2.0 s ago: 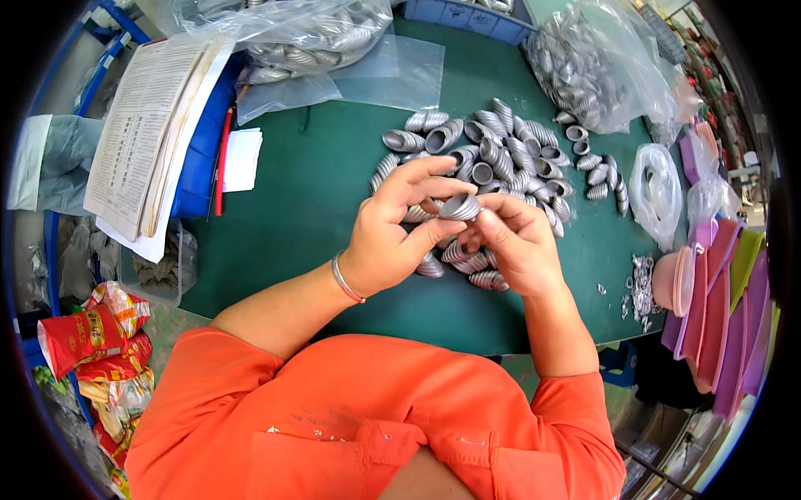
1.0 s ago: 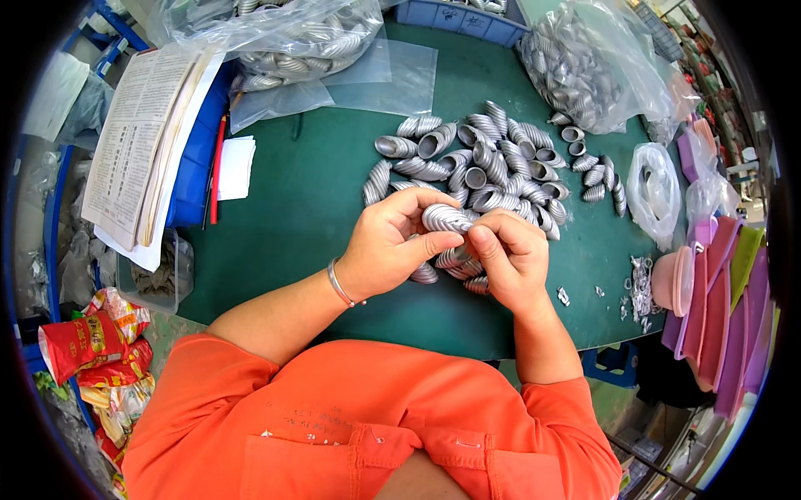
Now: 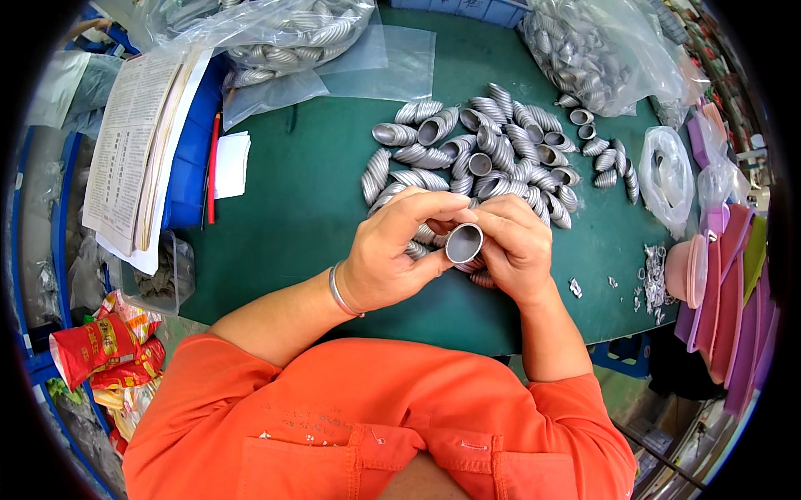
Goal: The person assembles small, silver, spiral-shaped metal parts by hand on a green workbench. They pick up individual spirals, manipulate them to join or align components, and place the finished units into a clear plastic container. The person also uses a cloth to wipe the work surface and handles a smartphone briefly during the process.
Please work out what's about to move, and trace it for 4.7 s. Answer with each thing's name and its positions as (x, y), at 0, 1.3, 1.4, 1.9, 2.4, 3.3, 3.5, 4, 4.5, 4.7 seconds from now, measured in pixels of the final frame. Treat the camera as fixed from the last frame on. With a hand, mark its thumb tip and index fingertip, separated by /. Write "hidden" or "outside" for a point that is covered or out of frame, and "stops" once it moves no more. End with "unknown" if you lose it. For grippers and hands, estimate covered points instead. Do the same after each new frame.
silver spiral metal shell: (567, 101) (567, 101) (567, 101) (567, 101) (567, 101) (567, 101) (569, 100) (547, 123) (456, 203) (454, 226)
left hand: (449, 250)/(458, 197) (448, 240)/(447, 229) (447, 242)/(447, 230) (441, 249)/(452, 223) (452, 250)/(451, 195) (438, 233)/(452, 202) (442, 233)/(457, 204) (445, 234)/(459, 204) (448, 226)/(449, 188) (457, 243)/(449, 188)
right hand: (469, 230)/(465, 212) (470, 235)/(479, 243) (469, 235)/(478, 244) (474, 230)/(481, 237) (470, 228)/(466, 212) (640, 68)/(636, 58) (575, 121)/(562, 104) (568, 116)/(563, 119) (482, 217)/(484, 206) (474, 226)/(474, 220)

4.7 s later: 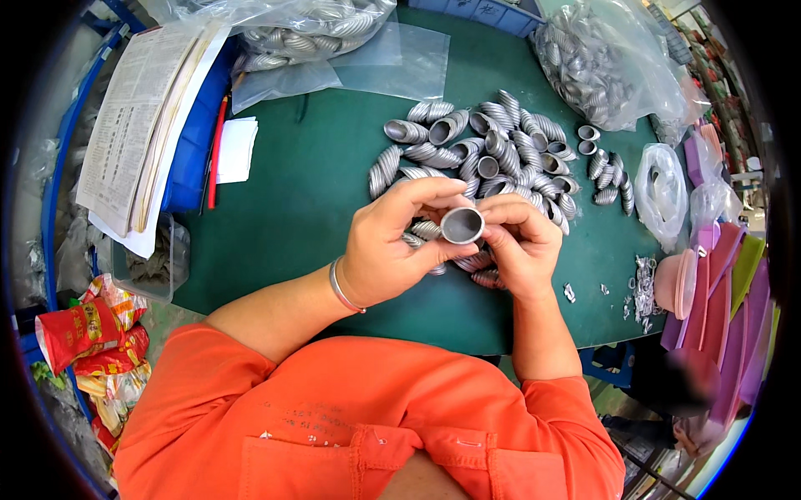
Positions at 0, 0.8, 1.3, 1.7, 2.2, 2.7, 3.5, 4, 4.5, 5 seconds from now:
silver spiral metal shell: (462, 225) (458, 209) (470, 237) (533, 166) hidden hidden hidden hidden hidden hidden
left hand: (464, 242)/(462, 188) (459, 230)/(457, 173) (454, 240)/(452, 177) (452, 230)/(455, 164) (447, 235)/(456, 184) (461, 231)/(468, 187) (472, 221)/(482, 185) (479, 213)/(489, 190) (490, 208)/(496, 189) (498, 208)/(501, 180)
right hand: (480, 226)/(481, 220) (489, 215)/(495, 204) (477, 223)/(478, 220) (569, 191)/(573, 196) (642, 133)/(637, 124) (582, 148)/(597, 132) (587, 148)/(595, 129) (592, 151)/(611, 146) (605, 159)/(618, 149) (613, 137)/(624, 138)

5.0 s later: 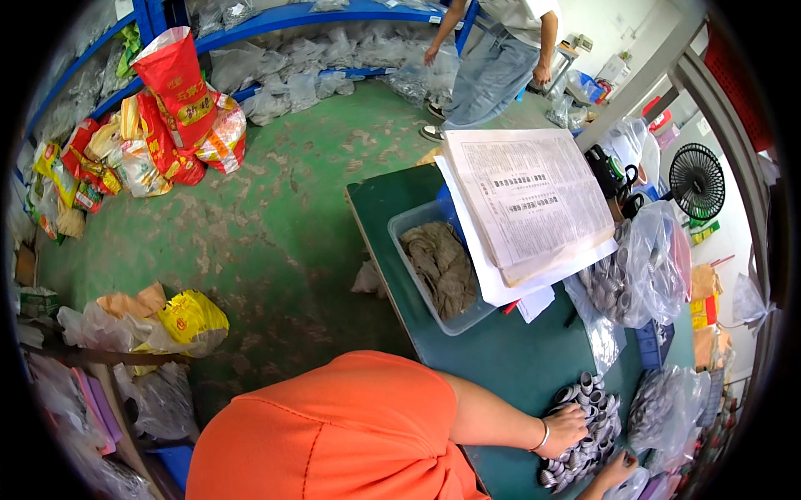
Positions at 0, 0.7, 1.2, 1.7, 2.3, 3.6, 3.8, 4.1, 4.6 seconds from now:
silver spiral metal shell: (619, 474) (619, 474) (619, 474) (619, 474) (619, 474) (619, 474) (610, 473) (608, 459) hidden
left hand: (563, 439)/(577, 427) (550, 462)/(592, 426) (549, 464)/(590, 429) (550, 462)/(589, 427) (549, 460)/(588, 426) (541, 450)/(590, 413) (539, 453)/(585, 422) stops
right hand: (625, 443)/(629, 447) (623, 431)/(626, 428) (608, 429)/(605, 436) (604, 432)/(612, 429) (603, 432)/(611, 432) (599, 433)/(605, 424) (608, 464)/(620, 461) (600, 456)/(607, 456) (619, 439)/(619, 437)

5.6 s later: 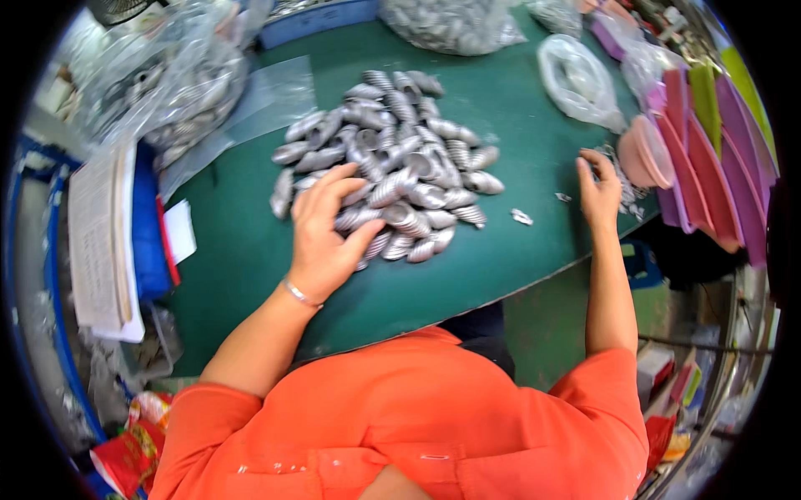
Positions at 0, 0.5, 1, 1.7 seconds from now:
left hand: (368, 223)/(357, 186) (372, 227)/(363, 198) (347, 237)/(332, 205) (360, 161)/(343, 130)
right hand: (573, 165)/(576, 154) (403, 233)/(394, 189) (406, 114)/(420, 111) (376, 176)/(368, 147)

